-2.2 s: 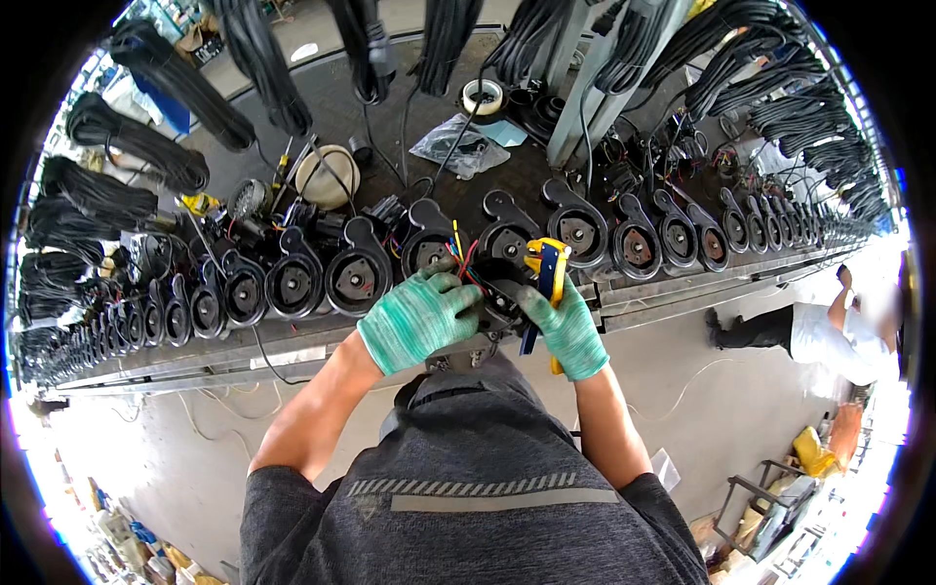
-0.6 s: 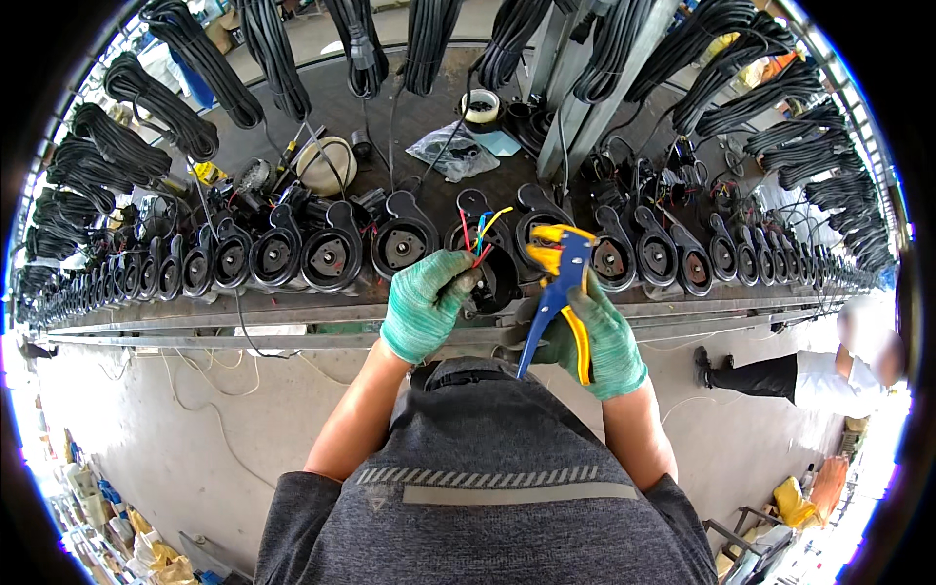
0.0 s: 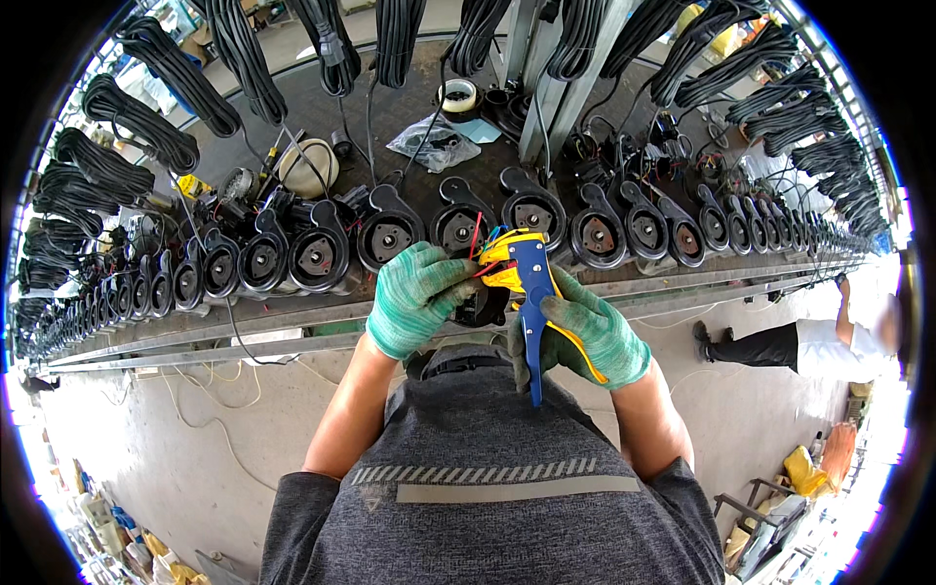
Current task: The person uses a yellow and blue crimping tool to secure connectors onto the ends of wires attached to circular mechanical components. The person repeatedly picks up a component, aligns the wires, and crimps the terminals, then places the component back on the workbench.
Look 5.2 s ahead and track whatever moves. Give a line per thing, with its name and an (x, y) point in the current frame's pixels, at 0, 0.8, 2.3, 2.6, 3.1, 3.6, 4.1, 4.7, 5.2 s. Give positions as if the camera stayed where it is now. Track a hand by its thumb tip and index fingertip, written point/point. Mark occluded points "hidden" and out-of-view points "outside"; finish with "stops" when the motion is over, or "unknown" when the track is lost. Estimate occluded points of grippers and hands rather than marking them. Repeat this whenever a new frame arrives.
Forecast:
yellow and blue crimping tool: (535, 290) (529, 291) (650, 326) (659, 328) (659, 379) (676, 278) (657, 227) (663, 206) (666, 204)
black round motor with wires: (480, 300) (474, 303) (482, 154) hidden hidden hidden hidden hidden hidden
black round motor with wires: (588, 158) (588, 158) (588, 158) (588, 158) (598, 159) (576, 232) (588, 249) (635, 240) (636, 239)
left hand: (475, 291)/(471, 267) (470, 296)/(469, 271) (453, 119)/(438, 105) (572, 177)/(599, 166) (596, 156)/(589, 145) (566, 203)/(562, 198) (582, 233)/(566, 216) (628, 244)/(633, 221) (631, 231)/(636, 219)
right hand: (550, 300)/(519, 269) (544, 301)/(517, 281) (659, 320)/(644, 316) (665, 322)/(653, 319) (666, 377)/(653, 371) (643, 289)/(660, 266) (632, 251)/(649, 215) (647, 226)/(646, 201) (653, 223)/(651, 198)

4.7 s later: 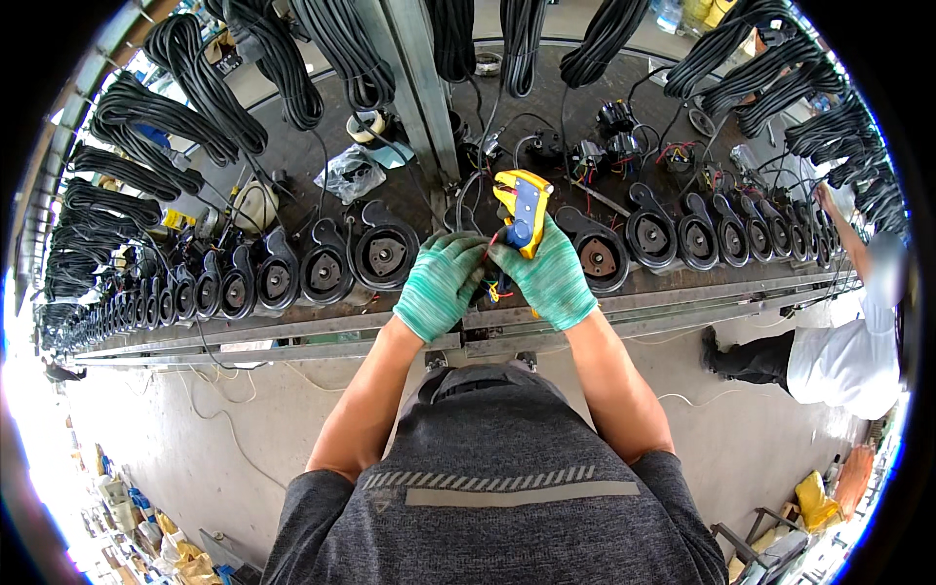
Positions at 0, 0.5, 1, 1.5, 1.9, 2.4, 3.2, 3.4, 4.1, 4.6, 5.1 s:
yellow and blue crimping tool: (522, 222) (525, 220) (522, 275) (517, 270) (525, 265) (609, 303) (637, 364) (640, 362) (551, 261) (518, 246) (522, 253)
black round motor with wires: (474, 271) (474, 269) (466, 268) (468, 270) (468, 266) (391, 181) hidden hidden hidden hidden hidden
black round motor with wires: (471, 152) (471, 152) (471, 152) (471, 152) (471, 152) (471, 152) (468, 154) (485, 140) (451, 239) (455, 260) (463, 264)
left hand: (480, 272)/(486, 245) (479, 258)/(487, 242) (465, 243)/(466, 231) (474, 253)/(474, 236) (472, 244)/(470, 231) (378, 120)/(385, 115) (469, 147)/(470, 140) (489, 134)/(491, 126) (443, 303)/(455, 294) (454, 326)/(458, 317) (423, 289)/(430, 273)
right hand: (492, 252)/(499, 219) (499, 247)/(505, 215) (523, 280)/(509, 267) (516, 274)/(502, 273) (534, 262)/(512, 261) (623, 300)/(598, 297) (648, 362)/(622, 356) (651, 360)/(627, 355) (515, 285)/(538, 250) (495, 264)/(504, 243) (495, 267)/(503, 247)

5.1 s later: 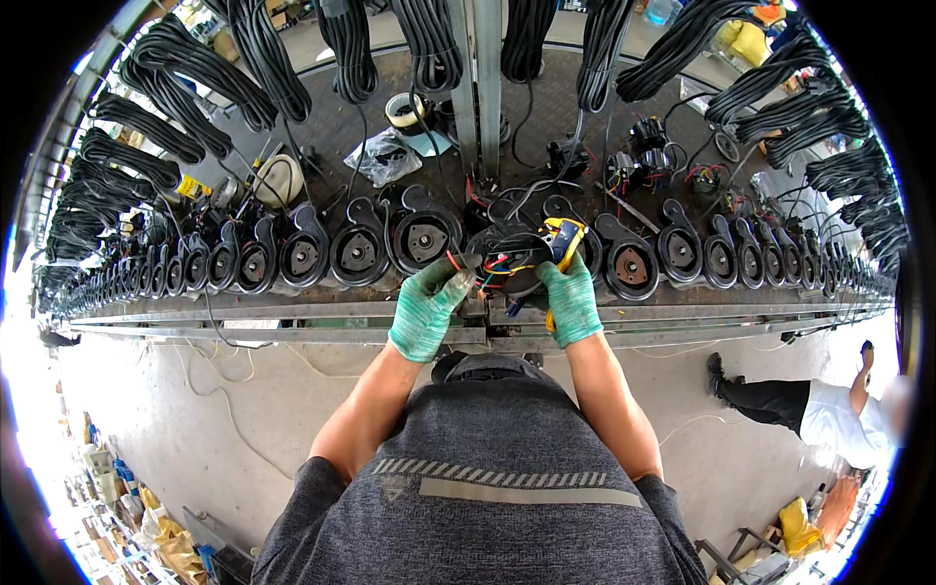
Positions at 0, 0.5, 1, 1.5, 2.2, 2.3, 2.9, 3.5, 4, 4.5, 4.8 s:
yellow and blue crimping tool: (562, 254) (573, 271) (559, 280) (551, 285) (615, 278) (626, 287) (684, 355) (694, 381) (704, 365) (693, 358) (691, 370)
black round motor with wires: (509, 259) (522, 255) (524, 265) (518, 271) (521, 243) (519, 220) (505, 173) hidden hidden hidden hidden
left hand: (469, 279)/(475, 264) (489, 255)/(500, 253) (504, 257)/(509, 240) (499, 264)/(505, 241) (500, 218)/(503, 208) (488, 191)/(495, 183) (497, 162)/(493, 146) (569, 153)/(555, 137) (560, 156)/(559, 137) (564, 168)/(557, 145) (553, 175)/(553, 151)
right hand: (535, 266)/(543, 247) (559, 275)/(561, 257) (560, 306)/(552, 263) (551, 310)/(552, 269) (617, 294)/(607, 254) (633, 301)/(621, 267) (689, 358)/(680, 343) (698, 381)/(691, 371) (709, 366)/(699, 356) (698, 360)/(689, 351) (696, 370)/(687, 361)

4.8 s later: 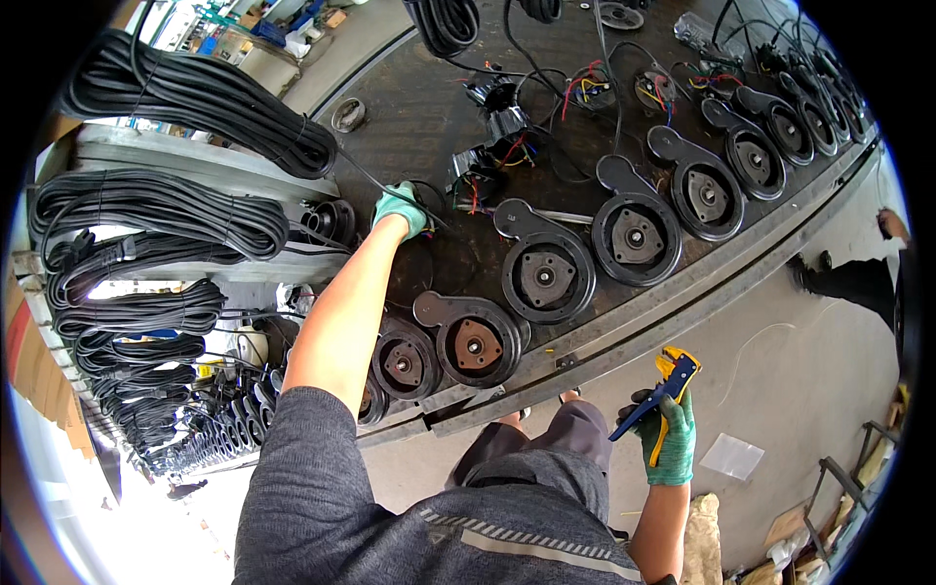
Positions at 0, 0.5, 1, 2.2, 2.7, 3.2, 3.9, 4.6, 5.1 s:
yellow and blue crimping tool: (667, 392) (624, 364) (368, 341) (448, 368) (447, 317) (452, 311) (449, 379) (452, 371) (555, 334)
black round motor with wires: (420, 206) (370, 309) (385, 379) (410, 381) (412, 360) (424, 355) (415, 369) (416, 370) (399, 360)
left hand: (422, 221)/(412, 191) (362, 294)/(373, 276) (387, 382)/(379, 355) (413, 363)/(414, 351) (415, 364)/(420, 339) (420, 351)/(418, 331) (412, 357)/(407, 336) (414, 361)/(410, 345) (363, 327)/(359, 311)
right hand: (667, 397)/(666, 373) (602, 396)/(606, 355) (377, 366)/(374, 331) (423, 382)/(421, 354) (428, 350)/(424, 325) (425, 338)/(422, 306) (451, 394)/(441, 376) (442, 377)/(445, 367) (564, 342)/(543, 317)

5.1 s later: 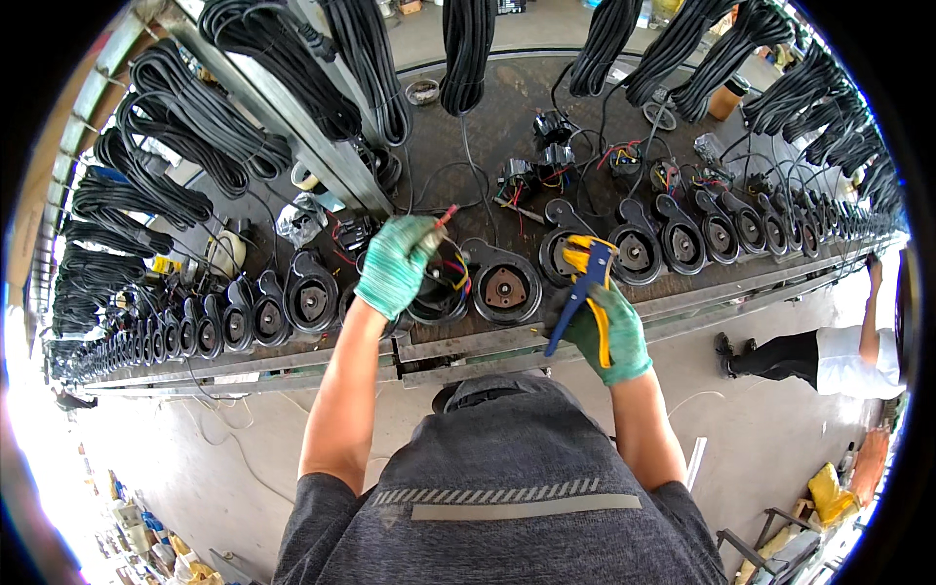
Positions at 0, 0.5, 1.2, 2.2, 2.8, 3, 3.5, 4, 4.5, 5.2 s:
yellow and blue crimping tool: (588, 282) (655, 322) (680, 354) (650, 312) (553, 302) (548, 307) (551, 308) (603, 296) (662, 324) (692, 328)
black round motor with wires: (440, 281) (436, 211) hidden hidden (428, 221) stops
black round motor with wires: (516, 178) (516, 178) (512, 185) (518, 170) (459, 250) (457, 253) (459, 250) (453, 245) (469, 185) (464, 185)
black round motor with wires: (556, 159) (556, 159) (556, 159) (556, 159) (556, 159) (556, 159) (556, 159) (556, 159) (556, 159) (537, 196)
left hand: (441, 234)/(436, 224) (470, 204)/(459, 197) (514, 213)/(504, 211) (505, 178)/(509, 178) (500, 282)/(503, 268) (504, 288)/(505, 273) (506, 289)/(508, 274) (488, 234)/(485, 226) (481, 200)/(472, 195) (513, 202)/(515, 200)
right hand: (596, 286)/(579, 272) (662, 323)/(649, 313) (687, 353)/(675, 347) (652, 323)/(641, 304) (551, 325)/(543, 289) (545, 328)/(541, 290) (547, 321)/(543, 292) (603, 309)/(594, 277) (669, 328)/(657, 313) (694, 331)/(683, 322)

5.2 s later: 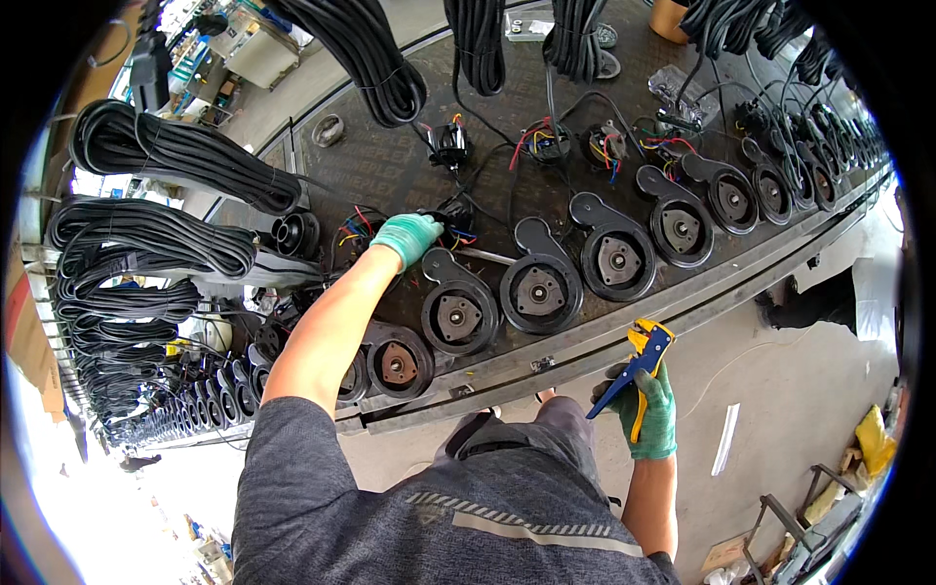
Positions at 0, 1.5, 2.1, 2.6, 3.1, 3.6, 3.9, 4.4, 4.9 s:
yellow and blue crimping tool: (643, 364) (483, 340) (475, 368) (482, 347) (495, 337) (602, 311) (652, 322) (676, 371) (615, 315)
black round motor with wires: (450, 221) (456, 323) (460, 322) (471, 315) (474, 311) (378, 258) (406, 251) (411, 267) hidden
black round motor with wires: (448, 143) (448, 143) (448, 143) (448, 143) (448, 143) (448, 143) (448, 143) (449, 150) (407, 256)
left hand: (428, 234)/(433, 228) (443, 354)/(448, 335) (425, 331)/(423, 314) (437, 329)/(432, 312) (443, 328)/(438, 310) (363, 231)/(360, 223) (414, 207)/(402, 210) (441, 155)/(435, 138) (403, 307)/(394, 284)
right hand: (641, 372)/(636, 351) (457, 363)/(476, 310) (475, 397)/(471, 338) (477, 376)/(474, 322) (484, 356)/(481, 327) (601, 323)/(594, 283) (654, 332)/(646, 308) (673, 375)/(670, 357) (591, 348)/(597, 298)

